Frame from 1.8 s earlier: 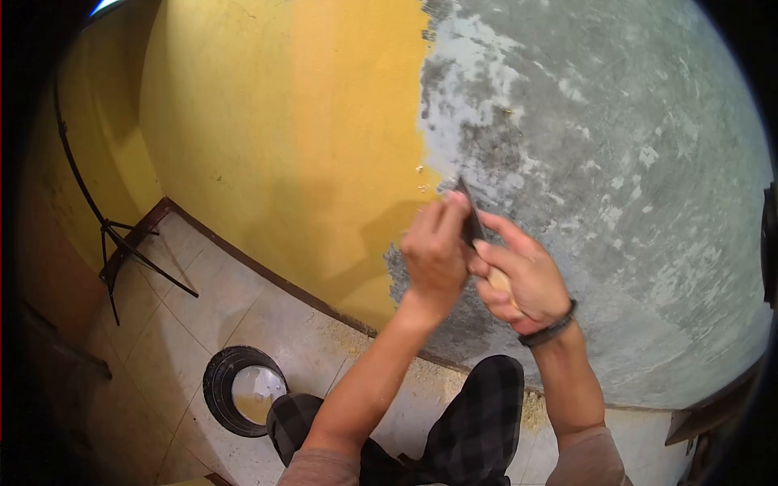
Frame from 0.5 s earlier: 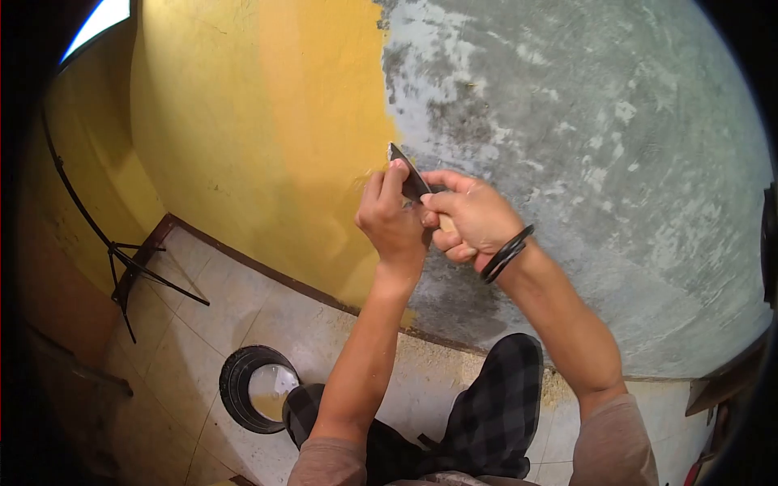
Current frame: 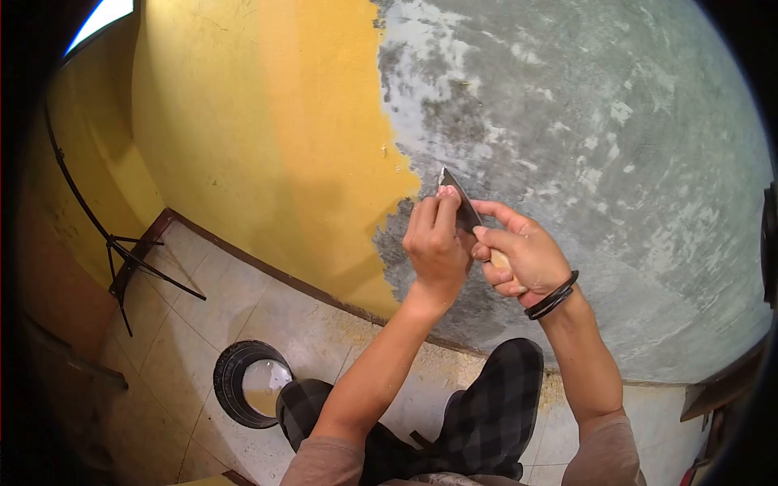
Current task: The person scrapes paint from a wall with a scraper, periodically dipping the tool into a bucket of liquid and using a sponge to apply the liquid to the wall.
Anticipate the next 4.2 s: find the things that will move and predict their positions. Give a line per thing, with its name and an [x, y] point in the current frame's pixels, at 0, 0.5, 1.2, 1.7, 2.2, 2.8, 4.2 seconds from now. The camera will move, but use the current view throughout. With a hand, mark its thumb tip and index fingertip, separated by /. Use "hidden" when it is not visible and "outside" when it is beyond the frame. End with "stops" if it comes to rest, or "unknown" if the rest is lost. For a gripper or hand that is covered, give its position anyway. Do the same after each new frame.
metal paint scraper with wooden handle: [469, 220] [454, 224] [446, 226] [440, 223] [433, 219] [429, 224] [433, 234]
left hand: [466, 213]/[454, 193] [447, 211]/[440, 202] [445, 211]/[433, 201] [439, 209]/[426, 201] [432, 207]/[423, 202] [435, 214]/[417, 204] [435, 223]/[425, 209]
right hand: [481, 236]/[470, 213] [464, 239]/[452, 216] [454, 238]/[442, 218] [447, 234]/[436, 216] [446, 234]/[431, 213] [436, 234]/[427, 215] [439, 244]/[433, 226]

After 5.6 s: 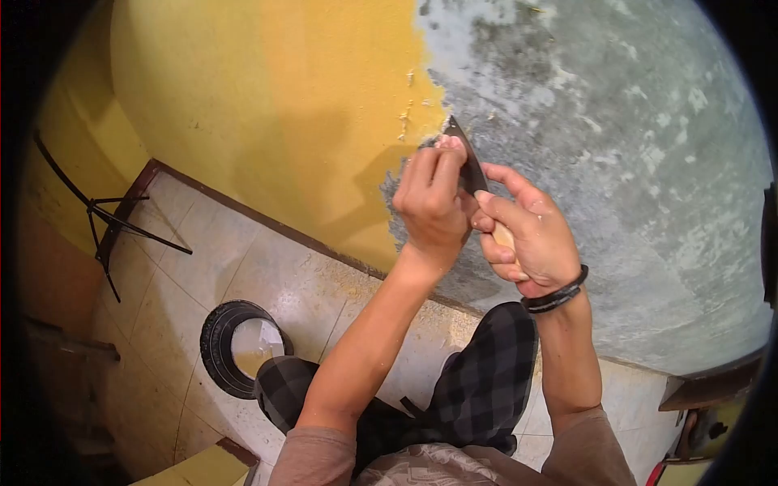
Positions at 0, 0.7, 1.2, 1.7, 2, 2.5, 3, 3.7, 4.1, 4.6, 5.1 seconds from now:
left hand: [463, 165]/[460, 149] [478, 168]/[463, 150] [456, 187]/[454, 148] [451, 201]/[454, 159] [449, 192]/[450, 153] [449, 182]/[447, 151] [449, 177]/[451, 151] [439, 150]/[449, 180] [443, 147]/[446, 184] [445, 156]/[456, 178] [439, 146]/[445, 183]
right hand: [487, 198]/[476, 174] [493, 200]/[482, 177] [475, 211]/[483, 173] [467, 212]/[475, 184] [461, 210]/[467, 187] [462, 211]/[462, 184] [465, 205]/[466, 184] [461, 210]/[461, 186] [462, 205]/[464, 188] [459, 207]/[464, 190] [454, 205]/[462, 185]

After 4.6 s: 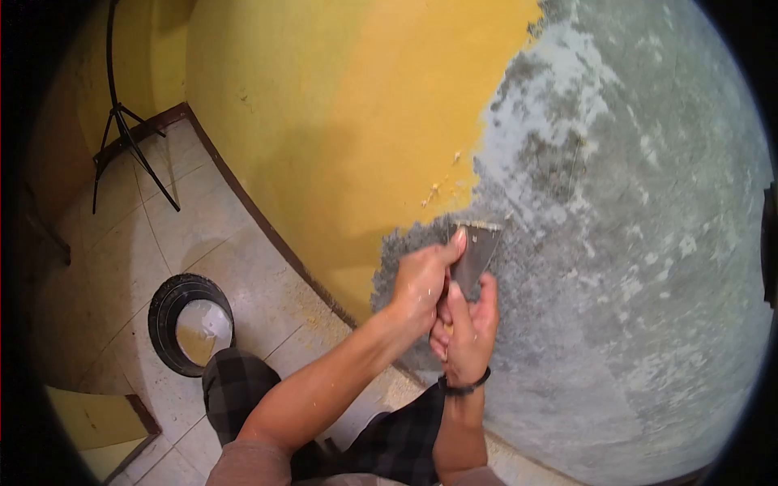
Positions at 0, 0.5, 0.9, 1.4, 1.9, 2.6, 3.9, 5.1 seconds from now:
metal paint scraper with wooden handle: [468, 270] [465, 265] [464, 263] [467, 260] [463, 246] [467, 261] [474, 266] [475, 264]
left hand: [457, 235]/[458, 257] [456, 225]/[448, 258] [456, 223]/[460, 246] [454, 221]/[457, 243] [454, 211]/[456, 236] [459, 219]/[455, 246] [464, 222]/[457, 255] [468, 221]/[462, 252]
right hand: [454, 283]/[463, 270] [451, 280]/[462, 265] [452, 276]/[463, 262] [453, 274]/[462, 262] [451, 265]/[459, 257] [455, 283]/[469, 260] [469, 288]/[468, 268] [471, 285]/[470, 264]

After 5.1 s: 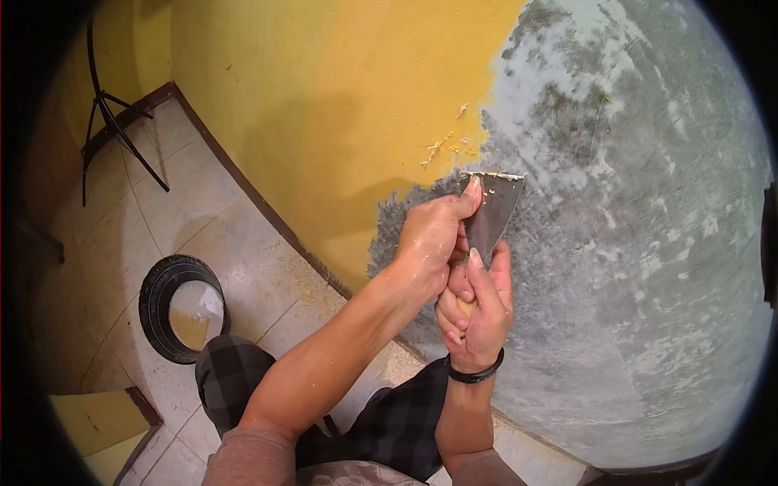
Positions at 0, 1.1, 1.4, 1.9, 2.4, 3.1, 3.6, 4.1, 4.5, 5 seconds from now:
metal paint scraper with wooden handle: [484, 232] [492, 229] [495, 226] [492, 219] [495, 201] [503, 223] [487, 208] [478, 215] [476, 239] [479, 206]
left hand: [476, 183]/[469, 218] [482, 174]/[471, 217] [484, 170]/[474, 209] [482, 169]/[471, 208] [477, 153]/[475, 185] [488, 165]/[476, 206] [471, 154]/[463, 195] [461, 162]/[463, 201] [461, 185]/[467, 211] [468, 163]/[461, 203]
right hand: [480, 256]/[478, 232] [488, 250]/[483, 226] [492, 244]/[486, 224] [487, 247]/[480, 228] [492, 226]/[486, 207] [506, 239]/[499, 220] [486, 226]/[478, 210] [478, 235]/[471, 219] [467, 252]/[468, 246] [476, 227]/[468, 214]

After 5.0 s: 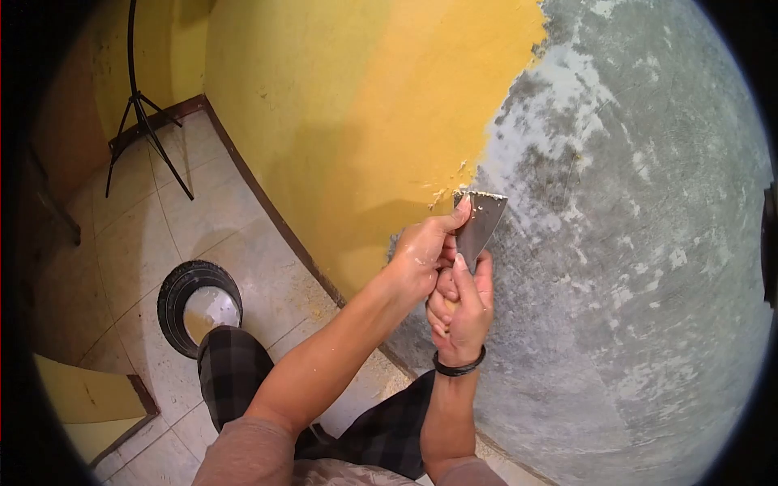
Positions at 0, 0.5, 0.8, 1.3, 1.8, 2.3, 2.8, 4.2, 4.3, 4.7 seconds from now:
metal paint scraper with wooden handle: [470, 243] [482, 222] [482, 226] [480, 227] [481, 237] [480, 230] [489, 191] [206, 313] [207, 314] [202, 307]
left hand: [465, 208]/[458, 240] [473, 177]/[475, 208] [474, 189]/[470, 222] [467, 181]/[467, 213] [470, 190]/[466, 221] [474, 182]/[470, 213] [475, 144]/[475, 176] [228, 350]/[238, 352] [225, 351]/[236, 351] [210, 335]/[222, 334]
right hand: [465, 259]/[461, 249] [477, 237]/[475, 228] [476, 249]/[474, 240] [475, 242]/[470, 234] [475, 251]/[472, 241] [470, 242]/[469, 236] [482, 208]/[479, 201] [211, 312]/[215, 305] [212, 314]/[215, 308] [205, 304]/[209, 298]

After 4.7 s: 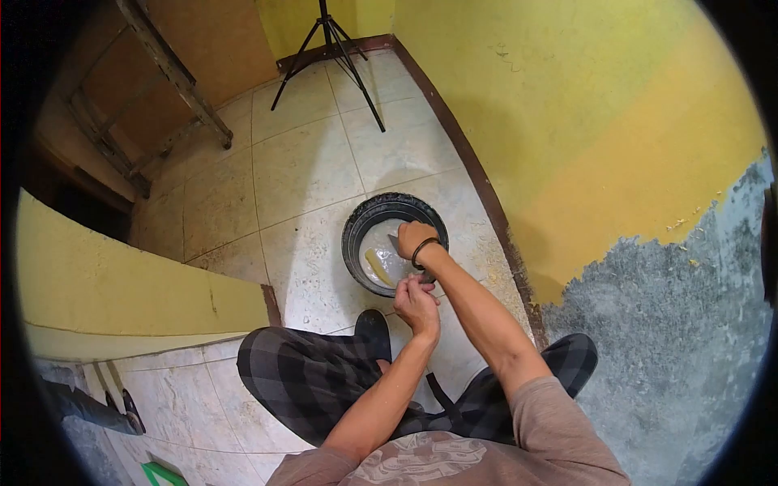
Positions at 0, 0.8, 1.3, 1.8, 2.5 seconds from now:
metal paint scraper with wooden handle: [396, 242] [571, 265] [732, 344] hidden hidden
left hand: [412, 275]/[422, 277] [497, 305]/[492, 308] [487, 320]/[485, 323] [475, 321]/[473, 326] [470, 319]/[468, 324]
right hand: [403, 240]/[406, 236] [569, 286]/[570, 277] [728, 363]/[730, 359] [611, 274]/[607, 277] [569, 283]/[569, 281]

